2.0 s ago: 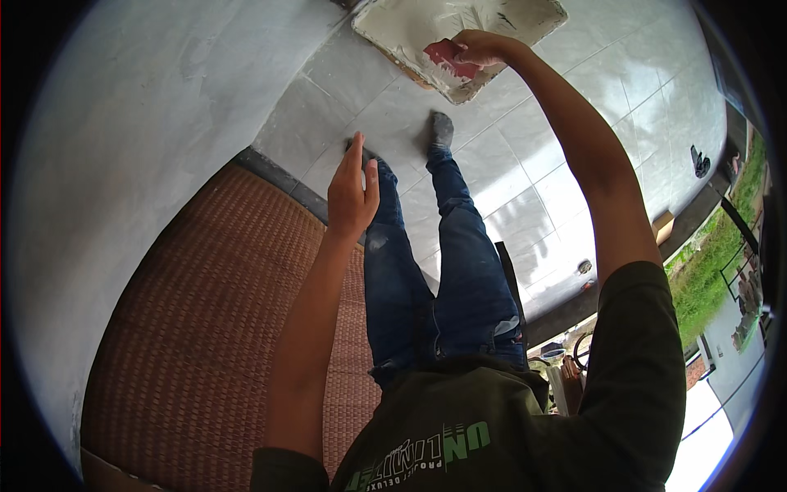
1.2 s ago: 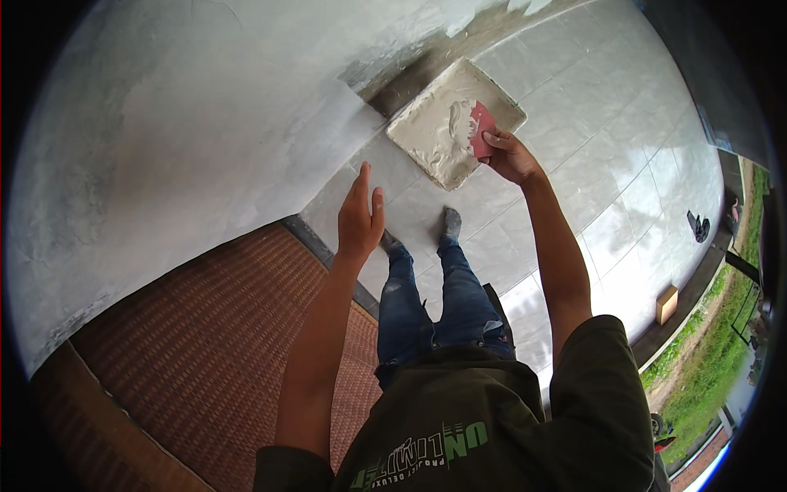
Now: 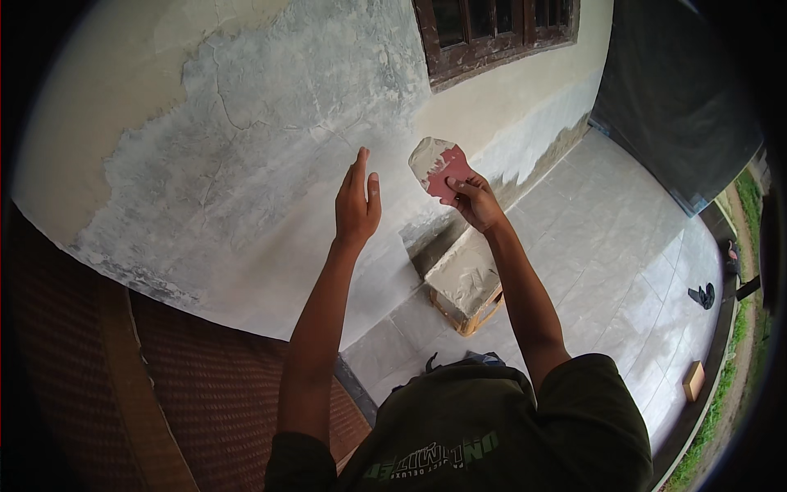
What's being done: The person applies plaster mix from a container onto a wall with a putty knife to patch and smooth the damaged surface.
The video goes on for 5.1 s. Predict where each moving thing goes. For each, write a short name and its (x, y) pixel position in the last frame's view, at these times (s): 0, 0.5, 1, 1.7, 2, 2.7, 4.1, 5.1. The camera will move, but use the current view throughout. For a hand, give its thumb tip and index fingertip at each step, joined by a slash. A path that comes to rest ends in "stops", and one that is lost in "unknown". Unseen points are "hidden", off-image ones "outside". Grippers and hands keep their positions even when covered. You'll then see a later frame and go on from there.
red plastic putty knife: (440, 167) (413, 107) (381, 32) outside (320, 7) outside outside outside
right hand: (450, 179)/(443, 170) (419, 115)/(411, 108) (385, 42)/(380, 37) outside (336, 24)/(325, 5) outside outside (326, 2)/outside

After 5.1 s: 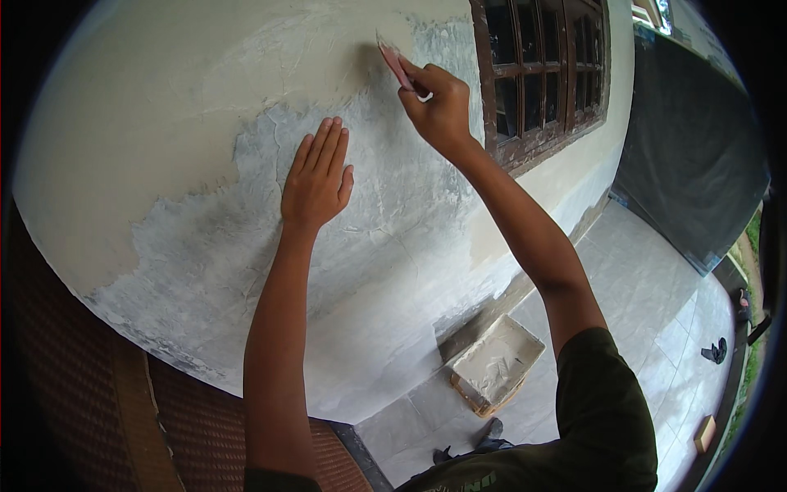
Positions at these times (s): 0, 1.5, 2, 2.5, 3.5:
red plastic putty knife: (393, 63) (388, 33) (399, 30) (396, 58) (369, 109)
right hand: (402, 90)/(400, 61) (394, 62)/(393, 39) (406, 59)/(406, 32) (403, 89)/(400, 66) (386, 125)/(380, 100)

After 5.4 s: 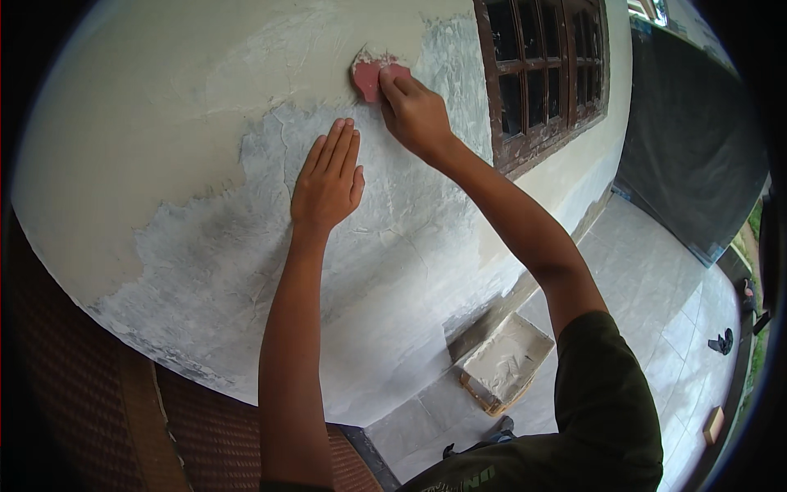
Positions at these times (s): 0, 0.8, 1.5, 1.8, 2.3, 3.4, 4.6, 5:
red plastic putty knife: (375, 76) (380, 26) (368, 114) (388, 38) (403, 37) (363, 94) (381, 68) (355, 116)
right hand: (386, 99)/(381, 75) (391, 55)/(385, 34) (388, 123)/(379, 99) (394, 66)/(389, 43) (410, 64)/(407, 45) (382, 111)/(372, 87) (397, 97)/(390, 70) (376, 126)/(369, 100)

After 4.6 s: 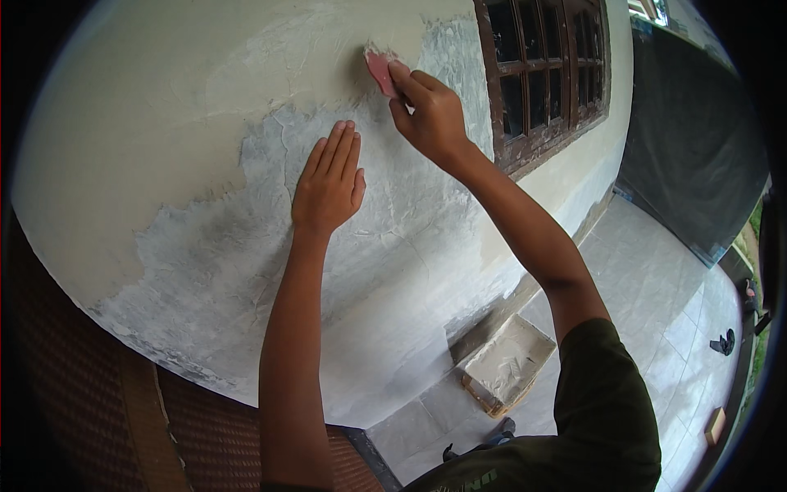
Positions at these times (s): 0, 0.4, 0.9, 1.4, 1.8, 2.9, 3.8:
red plastic putty knife: (381, 71) (355, 119) (344, 113) (354, 104) (370, 103) (347, 124) (519, 299)
right hand: (397, 101)/(389, 74) (376, 130)/(369, 104) (365, 125)/(356, 99) (374, 120)/(365, 94) (385, 124)/(377, 95) (369, 150)/(361, 128) (527, 303)/(518, 298)

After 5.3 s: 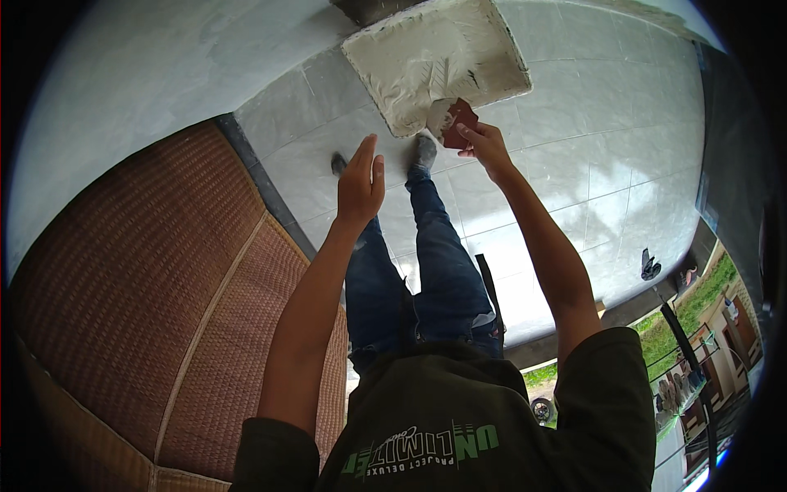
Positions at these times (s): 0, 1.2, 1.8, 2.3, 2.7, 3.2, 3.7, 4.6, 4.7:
red plastic putty knife: (451, 122) (432, 113) (442, 97) (453, 103) (444, 90) (436, 109) (432, 106) (436, 9) outside
right hand: (458, 127)/(454, 136) (447, 106)/(442, 108) (458, 95)/(450, 93) (459, 96)/(456, 97) (457, 86)/(457, 84) (447, 106)/(438, 100) (434, 104)/(425, 102) (483, 13)/outside outside

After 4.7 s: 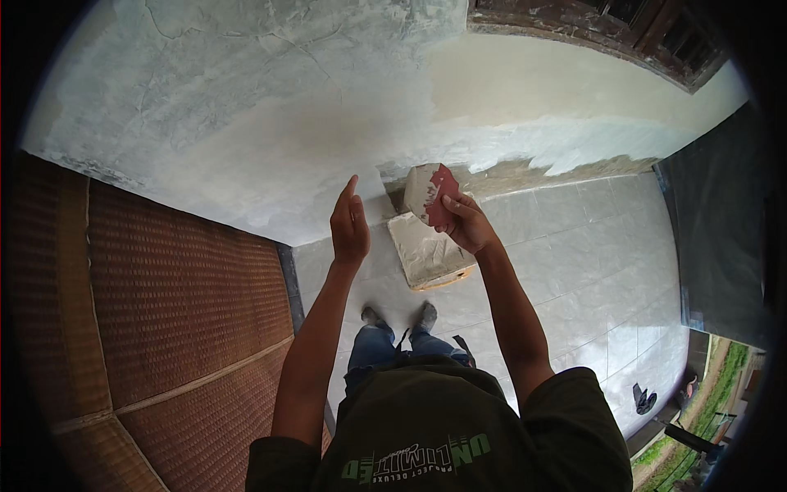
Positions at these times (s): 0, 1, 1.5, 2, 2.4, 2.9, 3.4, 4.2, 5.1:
red plastic putty knife: (432, 196) (446, 12) outside hidden hidden hidden hidden outside outside
left hand: (355, 198)/(353, 177) outside unknown
right hand: (446, 196)/(430, 192) (454, 30)/(443, 17) outside unknown

